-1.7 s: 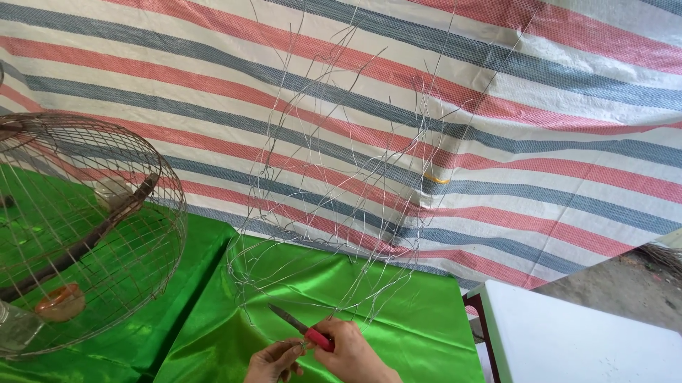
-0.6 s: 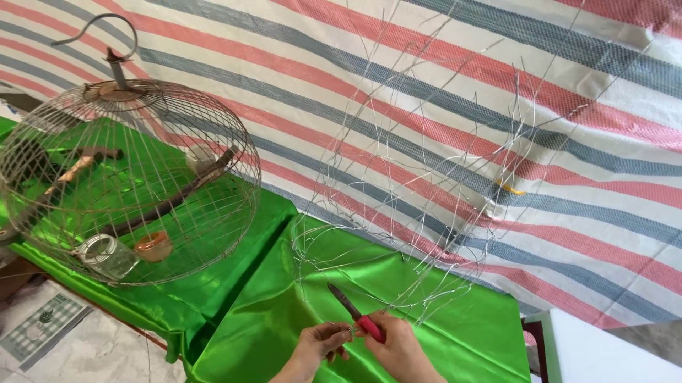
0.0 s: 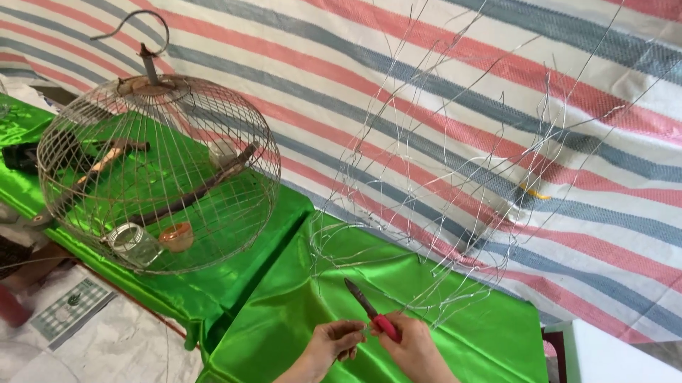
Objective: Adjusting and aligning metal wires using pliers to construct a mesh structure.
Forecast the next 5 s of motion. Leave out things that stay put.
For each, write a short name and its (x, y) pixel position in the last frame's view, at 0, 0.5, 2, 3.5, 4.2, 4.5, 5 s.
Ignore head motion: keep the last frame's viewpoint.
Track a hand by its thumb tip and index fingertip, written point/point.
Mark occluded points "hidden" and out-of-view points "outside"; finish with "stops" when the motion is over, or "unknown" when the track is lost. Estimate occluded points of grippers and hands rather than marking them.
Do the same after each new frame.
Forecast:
red-handled pliers: (375, 316) (376, 313) (376, 318) (373, 373) outside outside outside
unfinished wire mesh frame: (435, 194) (434, 192) (433, 196) (446, 222) (446, 222) (446, 222) (441, 229)
left hand: (361, 338)/(365, 329) (358, 339)/(364, 334) (355, 344)/(359, 345) (343, 373)/(349, 373) outside (360, 382)/outside (348, 369)/(352, 368)
right hand: (375, 334)/(372, 331) (377, 332)/(372, 332) (378, 336)/(371, 333) outside outside outside outside

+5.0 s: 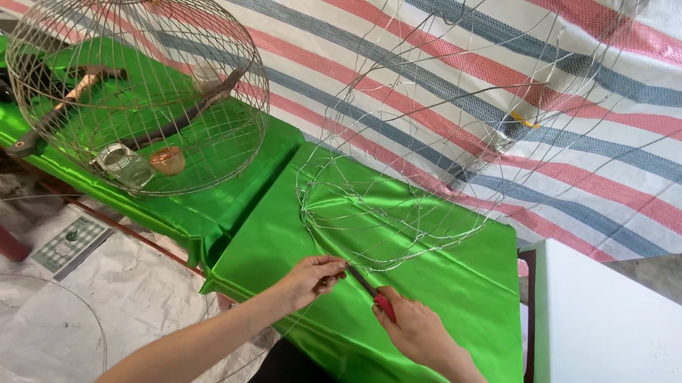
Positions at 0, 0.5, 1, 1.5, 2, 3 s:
red-handled pliers: (376, 296) (367, 285) (363, 281) (359, 280) (358, 280) (364, 293)
unfinished wire mesh frame: (432, 144) (428, 144) (426, 142) (422, 139) (423, 138) (441, 128)
long single wire strand: (266, 349) (246, 328) (248, 331) (248, 330) (251, 330) (315, 295)
left hand: (342, 268)/(346, 266) (338, 253)/(339, 254) (334, 259)/(334, 256) (333, 258)/(334, 255) (333, 259)/(329, 253) (337, 116)/(336, 104)
right hand: (373, 307)/(376, 300) (364, 294)/(370, 287) (362, 289)/(372, 278) (358, 290)/(371, 288) (356, 292)/(367, 293) (365, 298)/(366, 300)

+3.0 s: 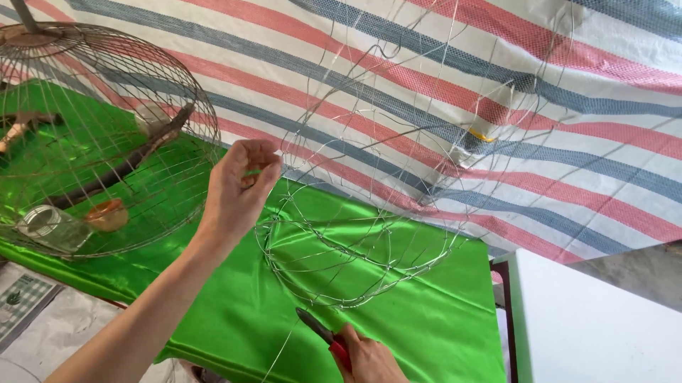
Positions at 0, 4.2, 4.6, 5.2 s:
red-handled pliers: (334, 343) hidden (368, 343) (375, 342)
long single wire strand: (279, 353) (279, 353) (279, 353) (210, 343)

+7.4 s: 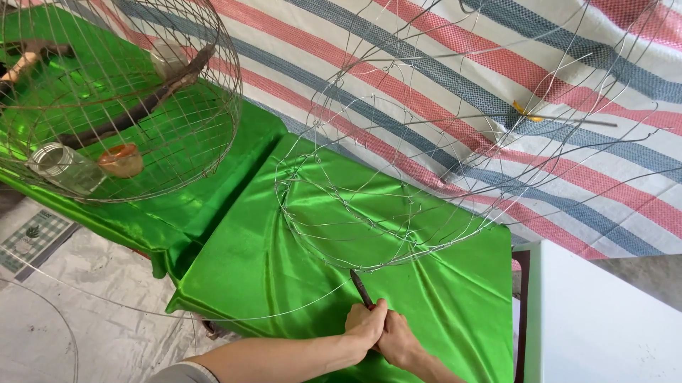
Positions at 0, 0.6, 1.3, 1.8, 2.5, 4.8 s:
red-handled pliers: (369, 302) (368, 305) (368, 303) (374, 314) (371, 313) (390, 313)
long single wire strand: (202, 318) (202, 318) (202, 318) (202, 318) (208, 379) (417, 288)
left hand: (383, 305)/(385, 326) (383, 305)/(383, 324) (387, 303)/(384, 321) (394, 352)/(384, 334) (312, 321)/(323, 296) unknown
right hand: (373, 327)/(369, 336) (372, 326)/(367, 332) (375, 325)/(371, 331) (371, 337)/(365, 336) (368, 324)/(376, 335) outside/(326, 378)

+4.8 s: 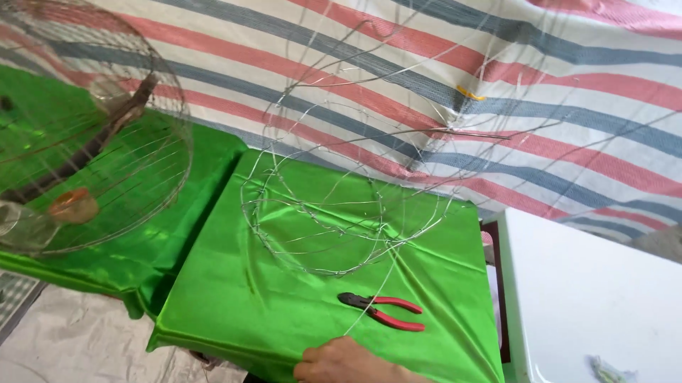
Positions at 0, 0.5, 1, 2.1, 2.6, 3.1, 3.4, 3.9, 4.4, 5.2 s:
unfinished wire mesh frame: (362, 149) (362, 149) (362, 149) (362, 149) (371, 146) (364, 140) (357, 131) (351, 125) (356, 129) (359, 123)
long single wire strand: (386, 279) (406, 268) (425, 258) (484, 282) (418, 254) (433, 202) (421, 193) (387, 164) (382, 157) (373, 136)

